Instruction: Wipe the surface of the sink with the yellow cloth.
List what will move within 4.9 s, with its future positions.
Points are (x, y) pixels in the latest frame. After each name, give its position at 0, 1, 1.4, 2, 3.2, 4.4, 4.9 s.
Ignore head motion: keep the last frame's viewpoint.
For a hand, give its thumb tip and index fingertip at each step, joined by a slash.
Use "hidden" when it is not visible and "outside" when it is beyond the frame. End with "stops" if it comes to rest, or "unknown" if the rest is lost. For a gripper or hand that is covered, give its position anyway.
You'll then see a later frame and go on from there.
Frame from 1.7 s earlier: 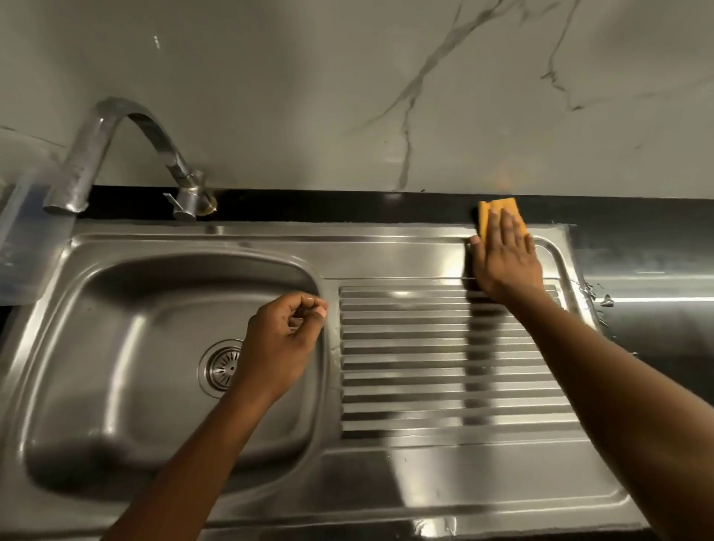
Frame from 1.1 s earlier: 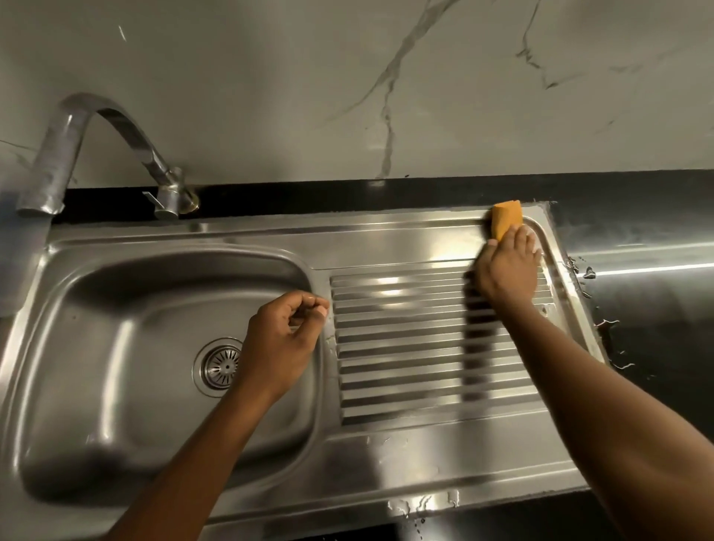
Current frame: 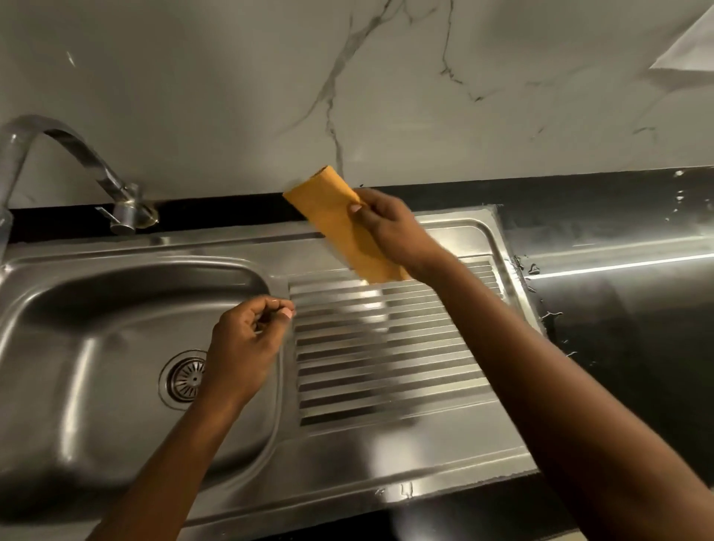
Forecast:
yellow cloth: (344, 226) (329, 279) (430, 268) (492, 300) (527, 228) (568, 364) (534, 433)
left hand: (285, 310)/(294, 306) (286, 310)/(298, 301) (307, 307)/(319, 301) (342, 329)/(356, 324) (378, 343)/(391, 337) (395, 389)/(414, 387) (372, 461)/(392, 466)
right hand: (355, 205)/(342, 198) (316, 281)/(318, 250) (413, 262)/(418, 233) (478, 295)/(489, 264) (535, 187)/(537, 199) (549, 382)/(565, 341) (520, 445)/(530, 410)

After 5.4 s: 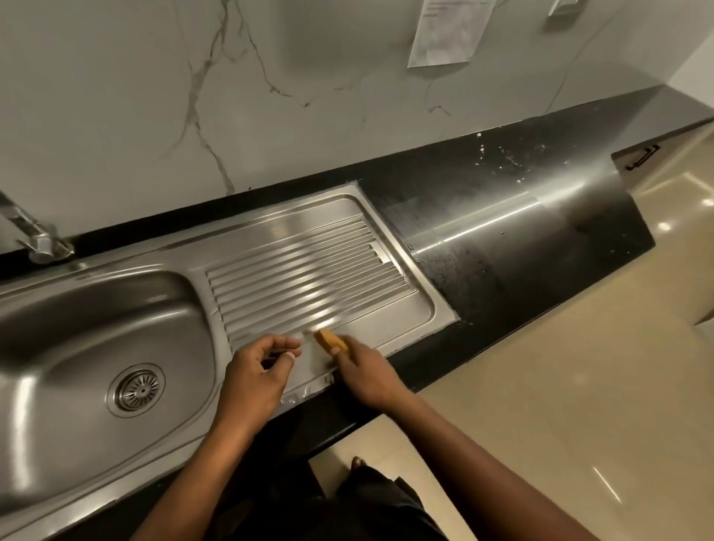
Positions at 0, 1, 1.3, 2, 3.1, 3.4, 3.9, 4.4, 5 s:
yellow cloth: (331, 341) (373, 360) (227, 434) (201, 387) (379, 294) (287, 331) (225, 376) (260, 320) (325, 272)
left hand: (291, 353)/(301, 343) (231, 384)/(240, 371) (184, 391)/(195, 383) (135, 371)/(145, 359) (221, 344)/(231, 334) (187, 352)/(199, 341) (184, 338)/(195, 327) (210, 323)/(218, 312) (201, 328)/(211, 316)
right hand: (334, 346)/(330, 340) (361, 375)/(378, 332) (212, 450)/(243, 393) (201, 362)/(196, 376) (354, 305)/(377, 281) (259, 353)/(287, 319) (239, 397)/(227, 393) (272, 321)/(273, 324) (318, 284)/(333, 261)

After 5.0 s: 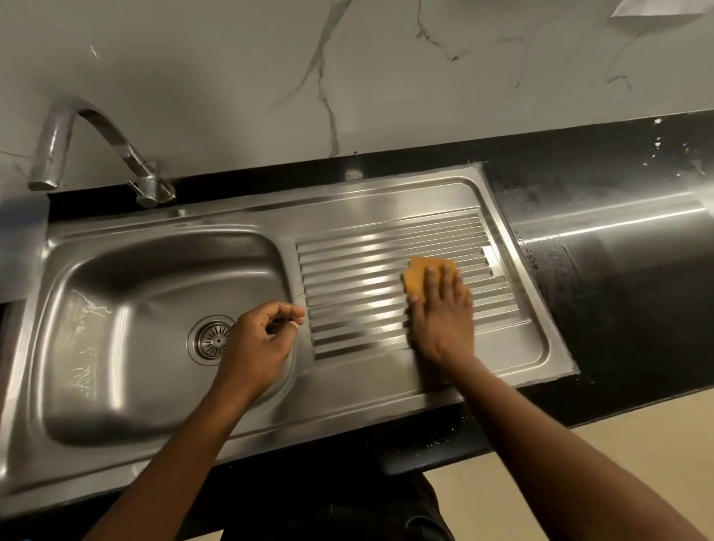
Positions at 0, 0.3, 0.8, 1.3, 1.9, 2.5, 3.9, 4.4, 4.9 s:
yellow cloth: (427, 278) (324, 300) (396, 255) (402, 246) (291, 268) (446, 198) (283, 334) (254, 384) (282, 412)
left hand: (291, 324)/(304, 315) (274, 317)/(287, 311) (274, 315)/(286, 309) (261, 326)/(273, 319) (253, 320)/(264, 311) (270, 313)/(279, 305) (198, 355)/(206, 345) (166, 390)/(170, 380) (113, 460)/(126, 441)
right hand: (418, 292)/(438, 266) (321, 327)/(326, 293) (406, 241)/(390, 256) (390, 262)/(402, 242) (310, 257)/(297, 267) (434, 205)/(442, 191) (274, 355)/(274, 347) (262, 358)/(251, 365) (293, 423)/(267, 384)

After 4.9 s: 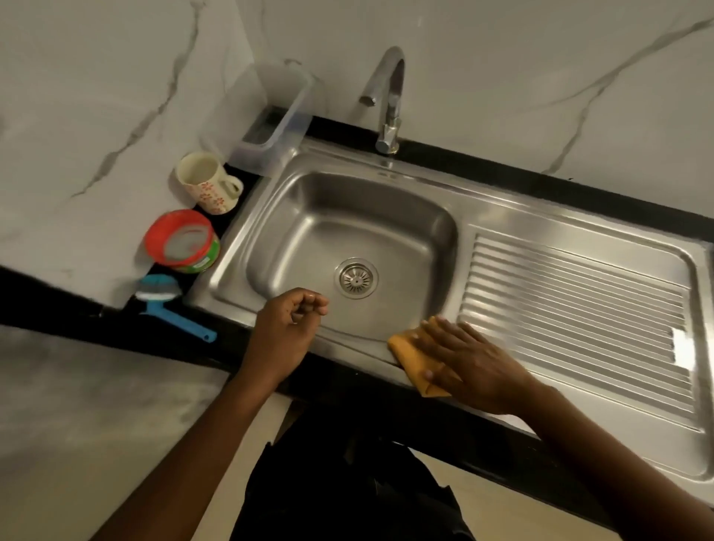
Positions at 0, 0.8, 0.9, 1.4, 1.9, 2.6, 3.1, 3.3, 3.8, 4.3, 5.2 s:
yellow cloth: (419, 359) (243, 305) (239, 280) (259, 250) (227, 290) (282, 190) (249, 253) (248, 270) (398, 173) (314, 149) (309, 229)
clear plastic container: (262, 118) (262, 118) (262, 118) (262, 118) (262, 118) (262, 118) (262, 118) (262, 118) (267, 119) (258, 95) (261, 115)
left hand: (320, 311)/(331, 303) (222, 274)/(233, 261) (211, 265)/(222, 252) (196, 253)/(206, 243) (199, 258)/(208, 245) (210, 234)/(219, 220) (235, 202)/(247, 193) (252, 174)/(258, 166) (282, 160)/(273, 132) (253, 132)/(246, 134) (260, 153)/(256, 155)
right hand: (428, 372)/(415, 331) (240, 311)/(256, 277) (229, 301)/(252, 268) (258, 252)/(266, 261) (228, 311)/(209, 301) (302, 214)/(284, 183) (254, 271)/(234, 254) (269, 278)/(248, 263) (390, 193)/(399, 170) (300, 169)/(304, 142) (311, 226)/(307, 219)

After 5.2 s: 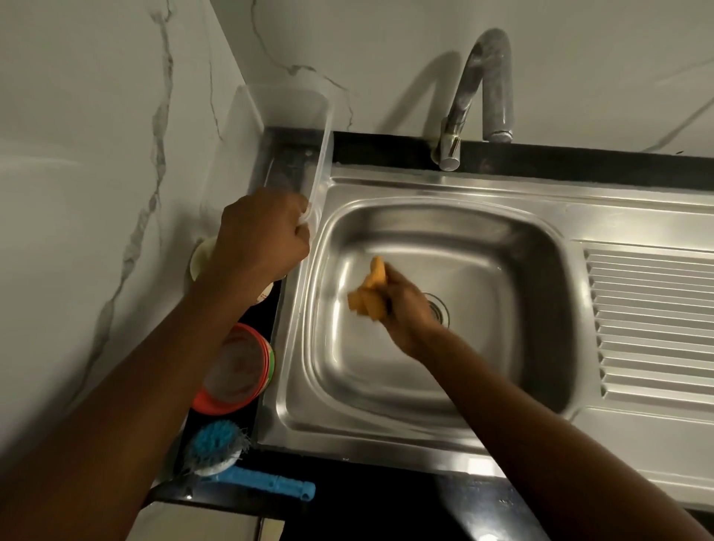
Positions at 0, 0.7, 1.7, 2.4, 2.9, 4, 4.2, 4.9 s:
yellow cloth: (370, 291) (324, 334) (510, 405) (528, 265) (487, 377) (370, 228) (361, 230) (474, 256)
left hand: (299, 221)/(294, 224) (322, 271)/(323, 252) (389, 318)/(394, 308) (415, 327)/(419, 314) (408, 328)/(413, 318) (369, 350)/(379, 337) (365, 353)/(374, 340) (360, 340)/(370, 330)
right hand: (374, 289)/(363, 278) (325, 304)/(315, 333) (515, 409)/(519, 399) (544, 307)/(529, 279) (474, 351)/(473, 364) (366, 237)/(370, 227) (347, 240)/(345, 235) (456, 277)/(473, 258)

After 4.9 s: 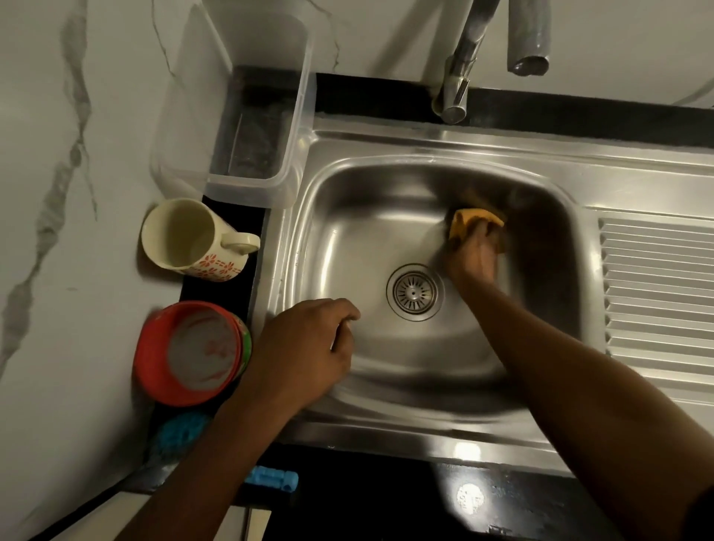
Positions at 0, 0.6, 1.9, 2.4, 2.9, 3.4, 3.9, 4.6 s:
yellow cloth: (474, 224) (355, 301) (471, 307) (451, 372) (413, 319) (404, 321) (294, 139) (223, 109)
left hand: (346, 320)/(358, 309) (354, 326)/(364, 316) (374, 330)/(384, 320) (375, 350)/(387, 332) (410, 390)/(398, 274) (376, 291)/(378, 283) (177, 96)/(138, 34) (154, 231)/(137, 196)
right hand: (454, 248)/(473, 227) (377, 341)/(342, 320) (462, 331)/(463, 316) (452, 365)/(446, 368) (463, 310)/(406, 267) (420, 254)/(390, 280) (306, 102)/(290, 64) (220, 83)/(229, 89)

